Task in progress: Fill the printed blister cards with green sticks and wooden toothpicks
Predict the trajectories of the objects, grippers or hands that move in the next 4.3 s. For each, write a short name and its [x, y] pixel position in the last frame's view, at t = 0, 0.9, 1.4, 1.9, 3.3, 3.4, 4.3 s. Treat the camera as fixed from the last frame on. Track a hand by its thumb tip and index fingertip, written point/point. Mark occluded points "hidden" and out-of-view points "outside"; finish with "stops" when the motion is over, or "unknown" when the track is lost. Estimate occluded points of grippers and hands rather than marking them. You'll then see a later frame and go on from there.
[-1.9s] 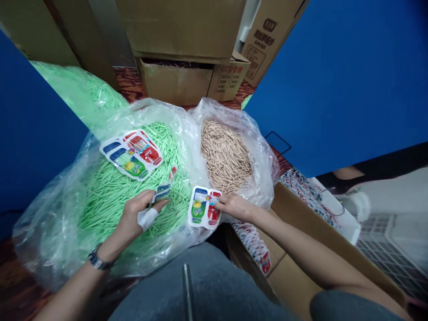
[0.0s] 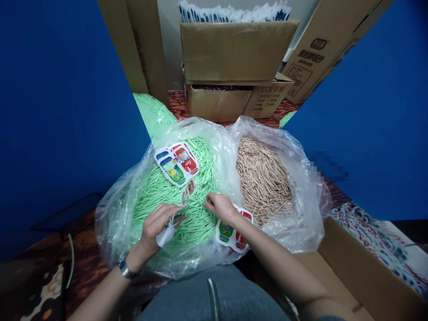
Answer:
printed blister card: [183, 202] [184, 203] [169, 195] [174, 196] [197, 205] [194, 202] [176, 165]
small bunch of green sticks: hidden [198, 193] [181, 196] [180, 196] hidden hidden hidden
left hand: [180, 219]/[183, 210] [180, 220]/[184, 210] [169, 212]/[170, 206] [170, 215]/[172, 208] [191, 218]/[190, 215] unknown
right hand: [205, 204]/[208, 202] [201, 195]/[202, 197] [183, 200]/[182, 199] [183, 199]/[179, 198] [207, 191]/[206, 189] [209, 190]/[206, 188] [230, 197]/[226, 188]

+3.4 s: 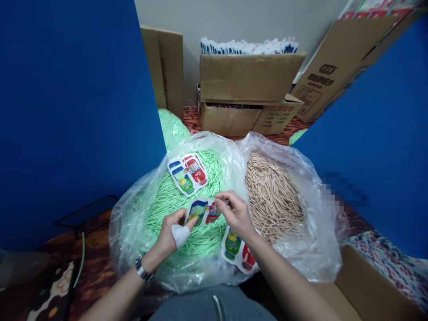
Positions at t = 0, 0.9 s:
printed blister card: [203, 212] [188, 175]
right hand: [218, 202]/[216, 199] [239, 211]/[235, 201]

